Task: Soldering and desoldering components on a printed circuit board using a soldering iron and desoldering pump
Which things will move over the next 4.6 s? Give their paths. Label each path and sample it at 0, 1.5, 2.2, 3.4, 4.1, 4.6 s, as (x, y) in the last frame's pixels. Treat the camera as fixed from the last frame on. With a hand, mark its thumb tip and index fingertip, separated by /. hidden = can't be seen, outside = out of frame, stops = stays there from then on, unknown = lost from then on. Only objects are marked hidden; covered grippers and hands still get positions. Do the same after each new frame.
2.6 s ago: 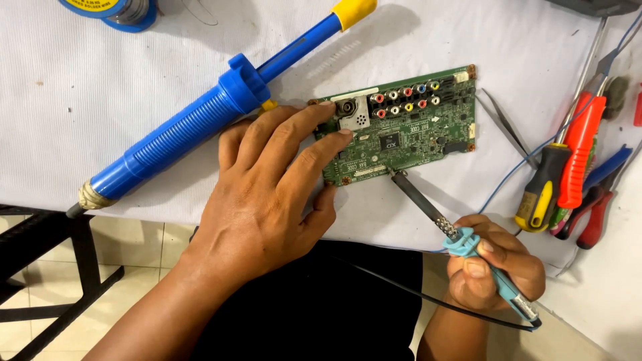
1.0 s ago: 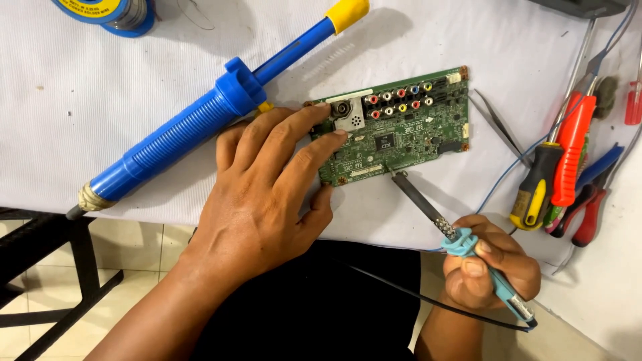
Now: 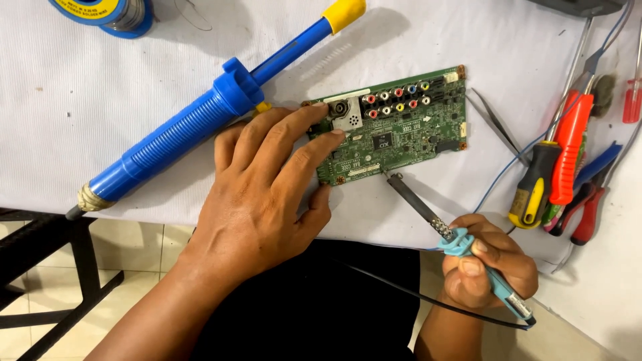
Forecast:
soldering iron with light blue handle: (456, 243) (484, 243) outside outside outside outside
small green circuit board with colored jacks: (388, 126) (390, 127) (400, 179) stops
left hand: (321, 187)/(334, 138) (325, 189)/(336, 139) outside outside outside outside
right hand: (472, 260)/(482, 254) (504, 264)/(512, 255) outside outside outside outside

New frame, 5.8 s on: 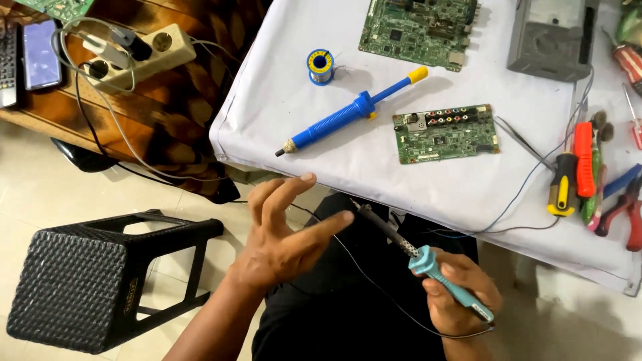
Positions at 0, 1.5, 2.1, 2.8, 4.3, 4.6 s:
soldering iron with light blue handle: (422, 261) (421, 263) (462, 240) (503, 221) (490, 221) (488, 222)
left hand: (321, 214)/(345, 210) (330, 194)/(307, 198) (375, 228)/(341, 223) (412, 154)/(411, 133) (415, 153)/(414, 121) (413, 153)/(415, 120)
right hand: (429, 283)/(447, 272) (424, 285)/(441, 281) (487, 251)/(475, 248) (511, 236)/(524, 230) (500, 237)/(506, 223) (498, 235)/(503, 223)

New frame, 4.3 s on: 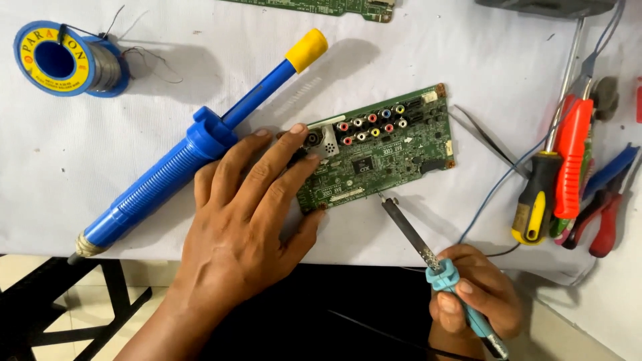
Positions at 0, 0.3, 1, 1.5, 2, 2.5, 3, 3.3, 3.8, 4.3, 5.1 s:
soldering iron with light blue handle: (441, 275) (438, 277) (432, 272) (432, 272) (432, 272) (437, 269) (429, 271) (429, 271) (429, 270) (456, 289) (431, 273)
small green circuit board with colored jacks: (375, 148) (375, 149) (372, 146) (371, 147) (371, 146) (372, 147) (370, 148) (371, 149) (370, 148) (369, 151) (363, 154)
left hand: (323, 209)/(313, 158) (321, 209)/(313, 156) (319, 208)/(311, 155) (320, 208)/(311, 157) (319, 208)/(311, 156) (320, 209)/(312, 155) (319, 210)/(311, 155) (318, 210)/(311, 156) (320, 209)/(311, 155) (300, 219)/(308, 161) (282, 216)/(303, 158)
right hand: (454, 298)/(462, 284) (451, 297)/(459, 285) (444, 295)/(452, 277) (443, 294)/(453, 277) (444, 294)/(452, 278) (447, 292)/(455, 279) (440, 292)/(448, 276) (439, 293)/(449, 276) (441, 291)/(450, 275) (469, 314)/(483, 298) (443, 295)/(449, 282)

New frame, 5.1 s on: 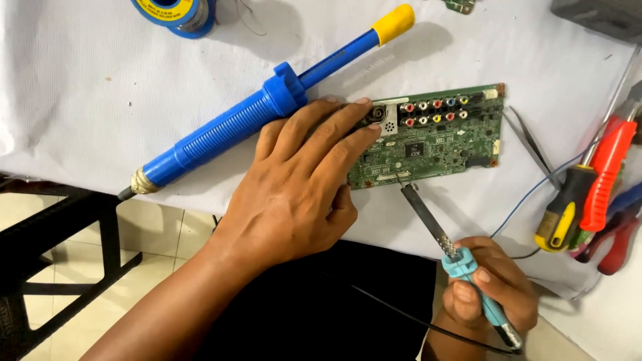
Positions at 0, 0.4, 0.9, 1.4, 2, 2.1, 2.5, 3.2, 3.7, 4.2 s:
soldering iron with light blue handle: (458, 264) (495, 262) (511, 253) (510, 249) (508, 248) (509, 251) (505, 242) (497, 241) stops
small green circuit board with colored jacks: (424, 136) (434, 145) (463, 203) (435, 234) (434, 209) (436, 205) (457, 205) (460, 201) (445, 204) (443, 197)
left hand: (337, 185)/(375, 129) (354, 196)/(383, 129) (379, 228)/(387, 165) (339, 224)/(382, 200) (343, 200)/(371, 189) (342, 200)/(371, 188) (359, 206)/(364, 200) (362, 204)/(360, 203) (350, 204)/(357, 204) (343, 199)/(357, 201)
right hand: (469, 286)/(476, 275) (505, 278)/(525, 272) (512, 275)/(532, 261) (509, 271)/(524, 253) (509, 269)/(525, 251) (509, 273)/(525, 256) (503, 268)/(514, 249) (497, 263)/(511, 246) (499, 258)/(515, 243) (500, 264)/(513, 246)

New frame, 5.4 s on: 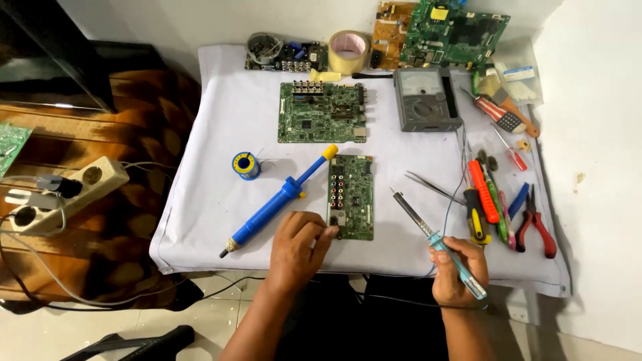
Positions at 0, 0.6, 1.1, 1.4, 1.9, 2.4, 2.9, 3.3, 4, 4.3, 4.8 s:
soldering iron with light blue handle: (436, 242) (436, 237) (438, 240) (438, 241) (473, 235) (466, 229) (461, 224) (457, 221) (446, 235) (457, 232) (459, 237)
blue desoldering pump with yellow cap: (281, 200) (281, 200) (281, 200) (283, 197) (344, 167) (376, 128) (382, 142) stops
large green circuit board with metal ports: (322, 112) (322, 112) (322, 112) (322, 112) (322, 112) (322, 112) (322, 112) (322, 112) (321, 114) (314, 104) (291, 245)
right hand: (444, 253)/(449, 242) (444, 251)/(448, 239) (448, 253)/(450, 240) (448, 252)/(451, 240) (473, 244)/(466, 240) (370, 98)/(375, 72) (379, 120)/(370, 119) (442, 255)/(442, 250) (446, 242)/(428, 242) (451, 249)/(456, 243) (455, 256)/(458, 244)

